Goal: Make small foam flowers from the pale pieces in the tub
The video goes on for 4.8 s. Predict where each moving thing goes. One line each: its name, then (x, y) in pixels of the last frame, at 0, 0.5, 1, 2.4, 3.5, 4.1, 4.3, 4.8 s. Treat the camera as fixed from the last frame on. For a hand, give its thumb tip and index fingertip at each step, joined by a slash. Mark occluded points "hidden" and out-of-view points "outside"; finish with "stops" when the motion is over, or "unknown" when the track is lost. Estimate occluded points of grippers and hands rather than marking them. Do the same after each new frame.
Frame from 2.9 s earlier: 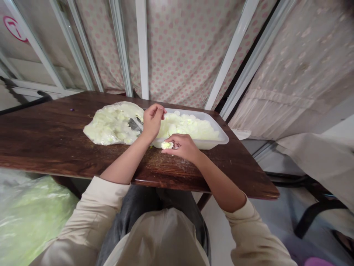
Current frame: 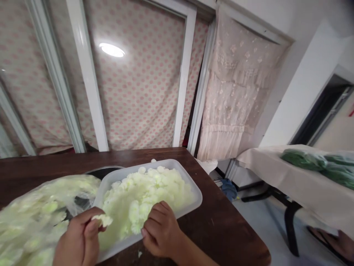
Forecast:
pale yellow layered foam flower: hidden (141, 226) (136, 182) (142, 165) (139, 162) (141, 162) (137, 165) (140, 162)
right hand: (144, 231)/(148, 233) (140, 227)/(138, 227) (136, 175)/(146, 188) (137, 163)/(139, 171) (140, 161)/(139, 171) (140, 161)/(141, 170) (137, 163)/(137, 171) (138, 164)/(138, 170)

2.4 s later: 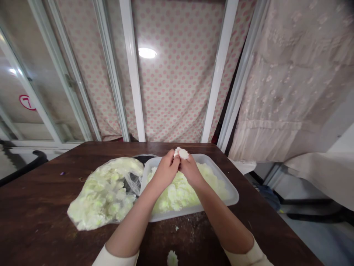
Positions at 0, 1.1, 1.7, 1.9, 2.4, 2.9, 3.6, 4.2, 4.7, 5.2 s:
pale yellow layered foam flower: (181, 154) (177, 151) (179, 151) (176, 153) (178, 151) (174, 149) stops

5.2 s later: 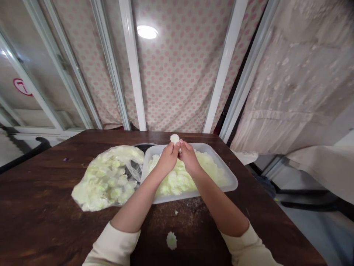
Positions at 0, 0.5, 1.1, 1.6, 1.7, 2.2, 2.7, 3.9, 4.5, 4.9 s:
pale yellow layered foam flower: (175, 139) (175, 138) (174, 138) (172, 137) (172, 137) (175, 140) (182, 144) (185, 142) (182, 144) (172, 148)
left hand: (179, 143)/(177, 152) (177, 141)/(176, 151) (176, 142)/(175, 151) (174, 141)/(174, 150) (174, 141)/(174, 151) (176, 143)/(175, 152) (173, 143)/(175, 149) (168, 176)/(168, 167) (168, 157)/(169, 161) (166, 154)/(163, 161)
right hand: (180, 139)/(179, 148) (178, 141)/(175, 146) (177, 140)/(176, 148) (176, 142)/(175, 148) (176, 142)/(176, 149) (175, 143)/(178, 149) (185, 139)/(187, 148) (186, 138)/(184, 141) (183, 140)/(184, 143) (174, 146)/(172, 148)

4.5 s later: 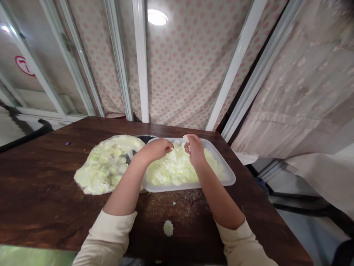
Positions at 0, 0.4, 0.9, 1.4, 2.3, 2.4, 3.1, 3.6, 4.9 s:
pale yellow layered foam flower: (185, 138) (176, 142) (173, 139) (175, 139) (177, 138) (176, 138) (178, 140) (174, 140) (182, 142)
left hand: (171, 150)/(171, 154) (169, 147)/(165, 153) (171, 142)/(164, 149) (171, 141)/(172, 130) (169, 140)/(162, 143) (167, 140)/(162, 144) (179, 143)/(174, 146) (175, 141)/(171, 144) (179, 143)/(177, 146)
right hand: (187, 135)/(188, 138) (178, 139)/(175, 141) (176, 140)/(175, 141) (177, 141)/(177, 143) (181, 137)/(178, 141) (180, 138)/(178, 142) (178, 139)/(185, 148) (177, 138)/(180, 142) (182, 133)/(180, 139)

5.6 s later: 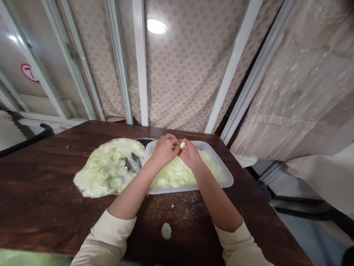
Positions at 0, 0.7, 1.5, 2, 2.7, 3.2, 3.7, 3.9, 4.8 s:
pale yellow layered foam flower: (182, 146) (180, 144) (179, 147) (177, 146) (173, 141) (173, 140) (171, 150) (173, 159) (176, 172)
left hand: (178, 146)/(180, 146) (180, 146)/(176, 148) (180, 150)/(180, 145) (176, 146)/(174, 145) (173, 142)/(172, 142) (172, 140)/(171, 146) (172, 150)/(171, 155) (173, 159)/(173, 164) (175, 167)/(171, 176)
right hand: (183, 138)/(181, 141) (180, 140)/(180, 141) (181, 138)/(180, 142) (178, 142)/(179, 141) (176, 144)/(172, 147) (175, 142)/(177, 150) (173, 149)/(174, 154) (175, 157)/(176, 163) (176, 168)/(181, 173)

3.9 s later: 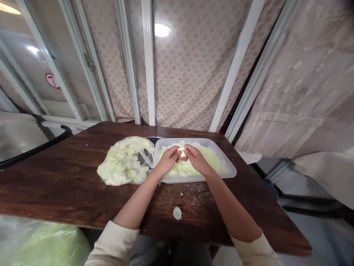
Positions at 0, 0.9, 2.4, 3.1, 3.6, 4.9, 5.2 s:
pale yellow layered foam flower: (182, 152) (185, 164) stops
left hand: (182, 152)/(182, 157) (184, 159)/(181, 166) (183, 162)/(180, 169) stops
right hand: (184, 150)/(185, 156) (185, 160)/(189, 164) (185, 160)/(191, 166) stops

